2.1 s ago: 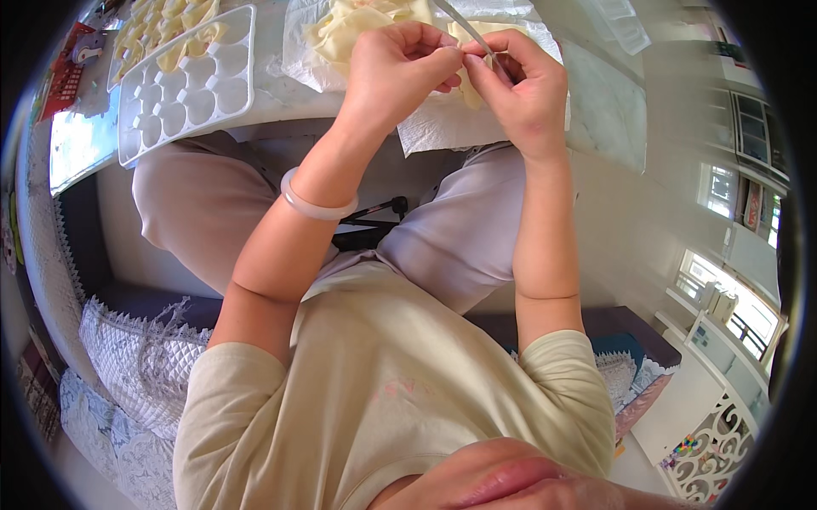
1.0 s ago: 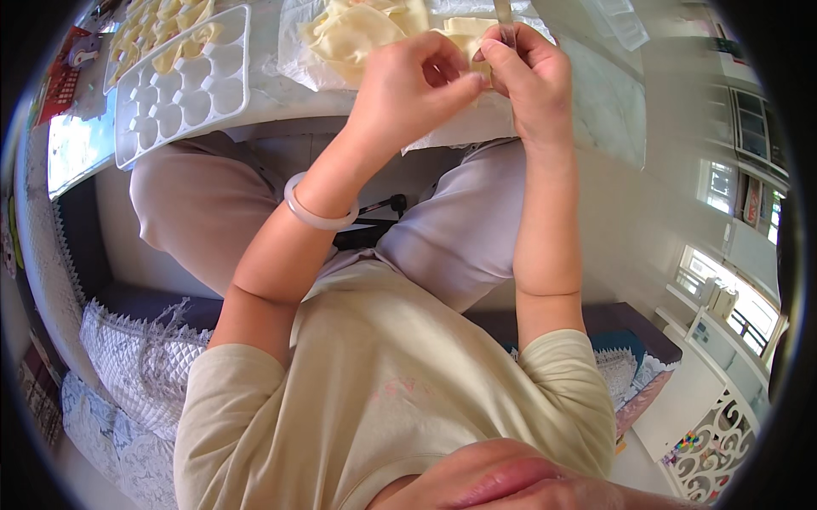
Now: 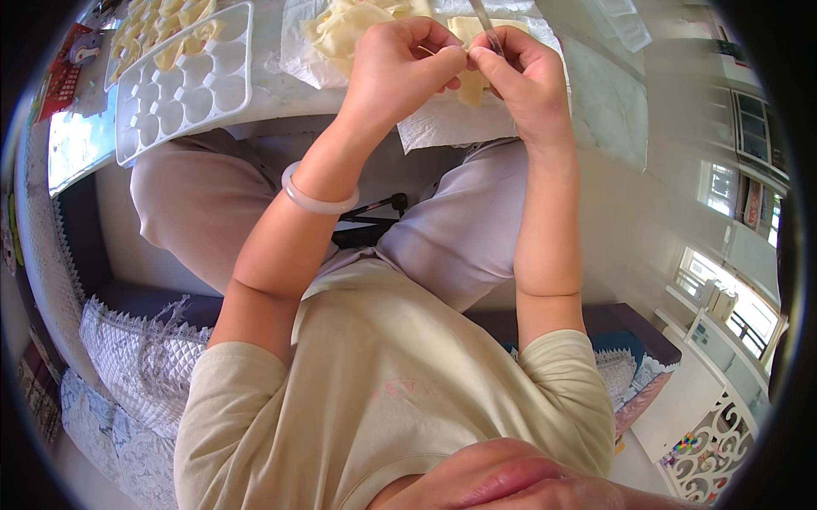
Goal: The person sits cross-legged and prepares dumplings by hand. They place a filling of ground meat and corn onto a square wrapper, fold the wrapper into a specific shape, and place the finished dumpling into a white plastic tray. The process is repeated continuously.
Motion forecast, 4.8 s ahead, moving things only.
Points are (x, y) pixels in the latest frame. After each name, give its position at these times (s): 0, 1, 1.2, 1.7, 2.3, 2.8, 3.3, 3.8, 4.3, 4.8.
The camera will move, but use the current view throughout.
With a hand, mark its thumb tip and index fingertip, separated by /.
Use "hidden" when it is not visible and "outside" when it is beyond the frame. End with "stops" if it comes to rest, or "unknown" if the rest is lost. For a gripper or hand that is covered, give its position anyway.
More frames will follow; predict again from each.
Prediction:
metal spreading knife: (488, 25) (534, 24) (522, 24) (500, 29) (494, 30) (484, 34) (503, 49) (536, 5) outside (547, 6)
square dumpling wrapper: (468, 74) (470, 36) (469, 34) (462, 38) (462, 43) (459, 47) (464, 47) (465, 50) (443, 35) (427, 53)
square dumpling wrapper: hidden hidden hidden hidden hidden hidden hidden (487, 41) (482, 42) (491, 60)
left hand: (457, 50)/(455, 54) (466, 51)/(460, 47) (468, 46)/(470, 41) (460, 49)/(459, 49) (456, 49)/(456, 48) (450, 49)/(453, 49) (451, 45)/(448, 50) (466, 23)/(466, 31) (427, 17)/(440, 14) outside/(446, 12)
right hand: (479, 53)/(472, 53) (490, 39)/(495, 37) (486, 44)/(485, 37) (477, 52)/(476, 41) (475, 53)/(473, 45) (469, 55)/(469, 49) (481, 47)/(483, 45) (518, 39)/(507, 35) (497, 22)/(490, 25) (514, 43)/(500, 38)

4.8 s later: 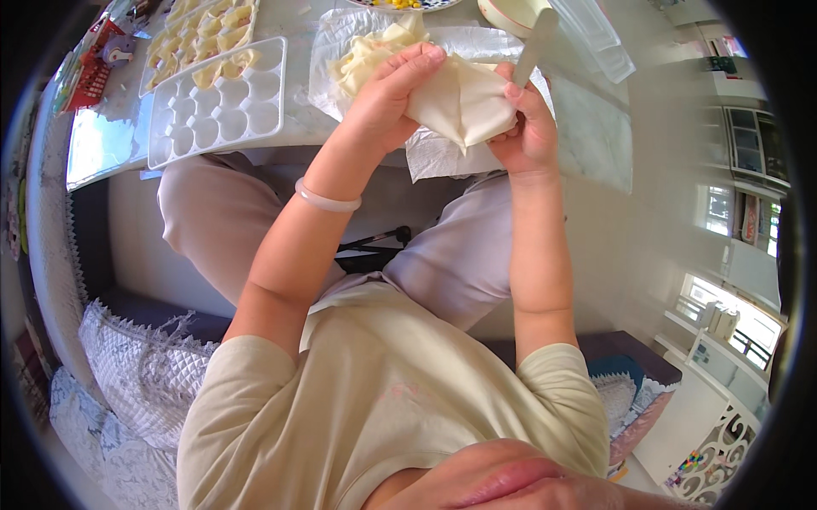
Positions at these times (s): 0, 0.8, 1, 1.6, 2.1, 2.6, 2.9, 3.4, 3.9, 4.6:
metal spreading knife: (531, 54) (531, 48) (504, 47) (414, 53) outside outside outside outside outside (309, 26)
square dumpling wrapper: (434, 97) (435, 101) (423, 76) (375, 97) (331, 62) (313, 16) (284, 22) stops
square dumpling wrapper: (486, 102) (483, 102) (500, 84) (471, 86) stops
left hand: (441, 51)/(450, 62) (432, 59)/(449, 67) (379, 38)/(410, 39) (361, 52)/(392, 46) (257, 49)/(336, 17) outside (246, 9)/outside (244, 9)/outside (248, 9)/outside (242, 14)/outside
right hand: (504, 87)/(493, 83) (502, 66)/(486, 63) (537, 64)/(509, 50) (416, 64)/(390, 90) (352, 29)/(363, 26) outside outside outside outside (350, 44)/(313, 24)

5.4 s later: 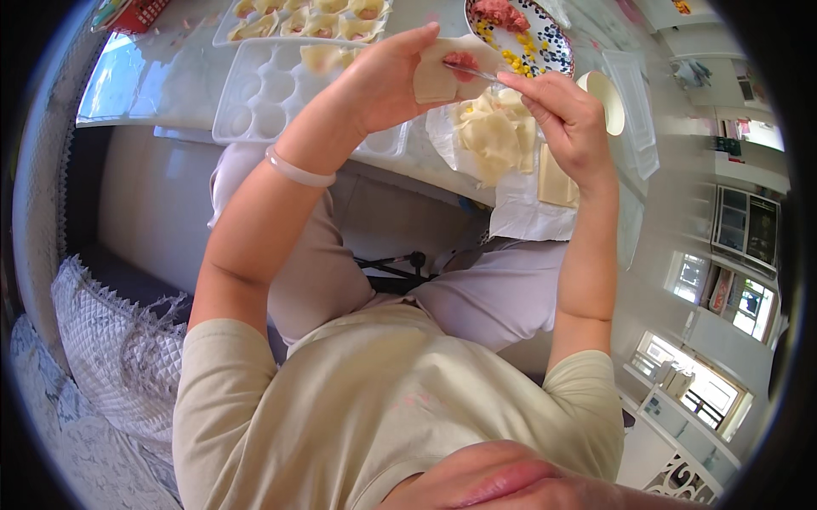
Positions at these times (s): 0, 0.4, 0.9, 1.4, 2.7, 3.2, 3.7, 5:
metal spreading knife: (483, 75) (501, 65) (452, 87) (543, 30) (505, 42) (487, 49) (436, 70) (597, 95)
square dumpling wrapper: (456, 68) (445, 48) (441, 48) (431, 61) (416, 59) (422, 56) (422, 54) (442, 72)
left hand: (431, 25)/(470, 46) (418, 17)/(462, 26) (407, 15)/(448, 29) (411, 21)/(453, 30) (396, 23)/(435, 27) (396, 22)/(434, 27) (386, 25)/(434, 29) (420, 24)/(460, 29)
right hand: (528, 97)/(509, 74) (519, 103)/(512, 76) (471, 118)/(458, 97) (541, 54)/(535, 33) (516, 44)/(509, 43) (518, 60)/(509, 53) (478, 115)/(456, 84) (597, 119)/(598, 94)

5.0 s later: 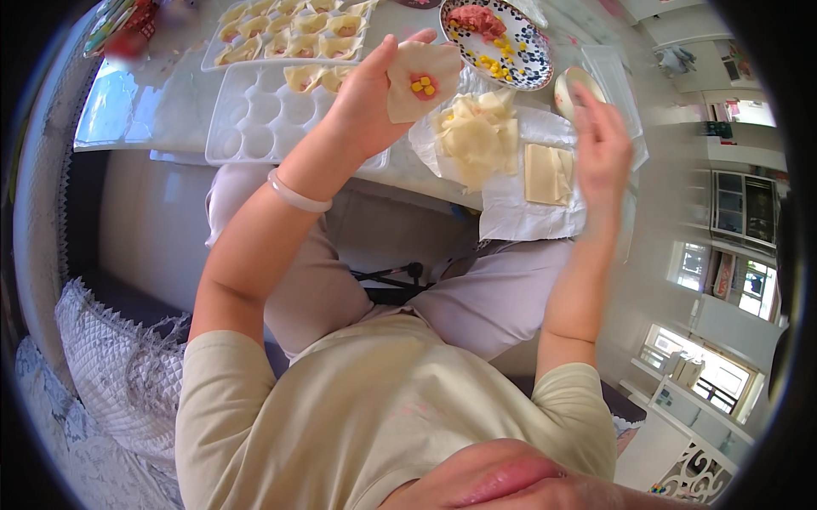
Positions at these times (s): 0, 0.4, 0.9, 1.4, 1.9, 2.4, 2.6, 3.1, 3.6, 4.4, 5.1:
metal spreading knife: (577, 92) (489, 71) (427, 161) (480, 96) (492, 83) (502, 76) (500, 70) (516, 86) (534, 99) (595, 99) (508, 90)
square dumpling wrapper: (423, 83) (423, 79) (431, 84) (451, 101) (456, 106) (457, 127) (459, 125) (469, 95) (469, 87) (459, 109) (447, 80)
left hand: (397, 38)/(438, 39) (388, 37)/(441, 37) (408, 49)/(456, 52) (462, 95)/(484, 106) (449, 95)/(482, 98) (459, 102)/(455, 97) (469, 92)/(464, 91) (453, 97)/(444, 97) (455, 80)/(474, 72) (454, 99)/(472, 100) (436, 79)/(457, 65)
right hand: (578, 115)/(578, 90) (519, 103)/(517, 79) (446, 123)/(446, 114) (472, 99)/(485, 95) (470, 104)/(480, 106) (468, 115)/(465, 115) (469, 109)/(466, 106) (475, 101)/(472, 92) (487, 101)/(480, 96) (605, 120)/(598, 104) (460, 98)/(467, 106)

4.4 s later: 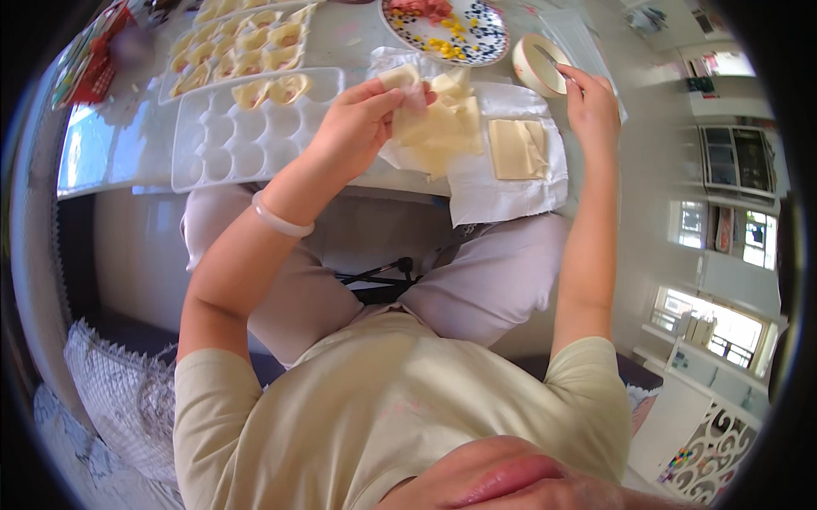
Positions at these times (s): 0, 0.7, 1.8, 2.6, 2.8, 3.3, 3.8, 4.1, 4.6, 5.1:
metal spreading knife: (554, 62) (452, 67) (435, 80) (456, 82) (488, 66) (535, 140) (575, 135) (533, 117) (513, 80) (487, 59)
square dumpling wrapper: (407, 97) (387, 70) (414, 108) (198, 101) (222, 92) (223, 98) stops
square dumpling wrapper: (522, 149) (522, 149) (522, 149) (522, 149) (522, 149) (523, 150) (554, 146) (531, 155) (456, 110) (431, 99)
left hand: (399, 88)/(421, 85) (374, 71)/(396, 53) (410, 108)/(407, 95) (214, 90)/(209, 84) (220, 87)/(219, 83) (246, 82)/(239, 57) (516, 184)/(530, 165) (524, 108)/(537, 124) (448, 75)/(473, 70) (406, 71)/(436, 70)
right hand: (568, 83)/(559, 68) (403, 86)/(415, 92) (418, 107)/(429, 109) (436, 101)/(434, 86) (476, 94)/(474, 83) (527, 153)/(539, 146) (563, 130)/(560, 134) (548, 129)/(544, 128) (471, 111)/(480, 104) (461, 89)/(472, 93)

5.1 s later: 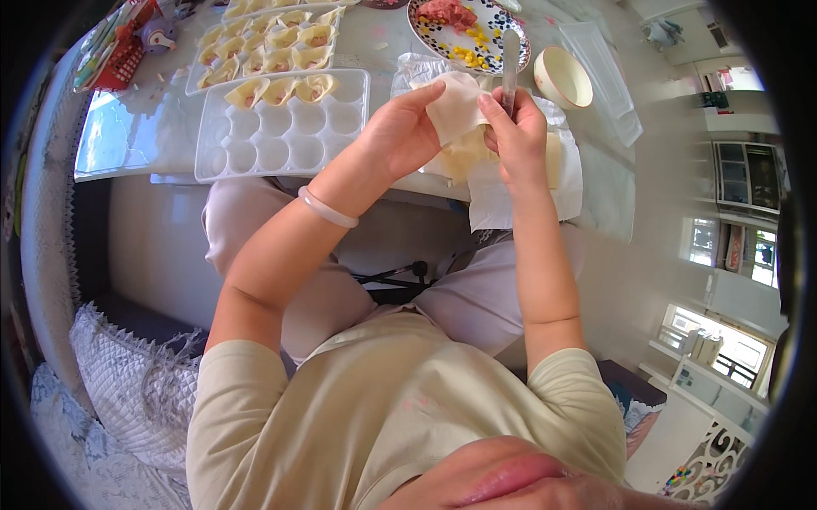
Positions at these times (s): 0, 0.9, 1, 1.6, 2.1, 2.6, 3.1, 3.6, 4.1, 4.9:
metal spreading knife: (509, 69) (499, 49) (486, 34) (452, 29) (459, 55) (415, 100) (446, 24) (455, 37) (440, 56) (574, 77)
square dumpling wrapper: (456, 106) (425, 97) (425, 108) (398, 90) (391, 78) (382, 77) (378, 73) (405, 59) (410, 59) (418, 78)
left hand: (432, 77)/(460, 77) (406, 68)/(445, 72) (401, 74)/(437, 77) (380, 69)/(413, 62) (370, 60)/(401, 54) (354, 56)/(392, 46) (349, 49)/(390, 45) (384, 33)/(405, 41) (386, 32)/(408, 38) (397, 51)/(426, 50)
right hand: (484, 97)/(494, 102) (503, 71)/(502, 55) (497, 54)/(486, 39) (476, 37)/(464, 28) (483, 62)/(463, 49) (463, 130)/(439, 106) (471, 34)/(460, 25) (477, 43)/(468, 32) (471, 68)/(459, 56) (583, 98)/(578, 87)

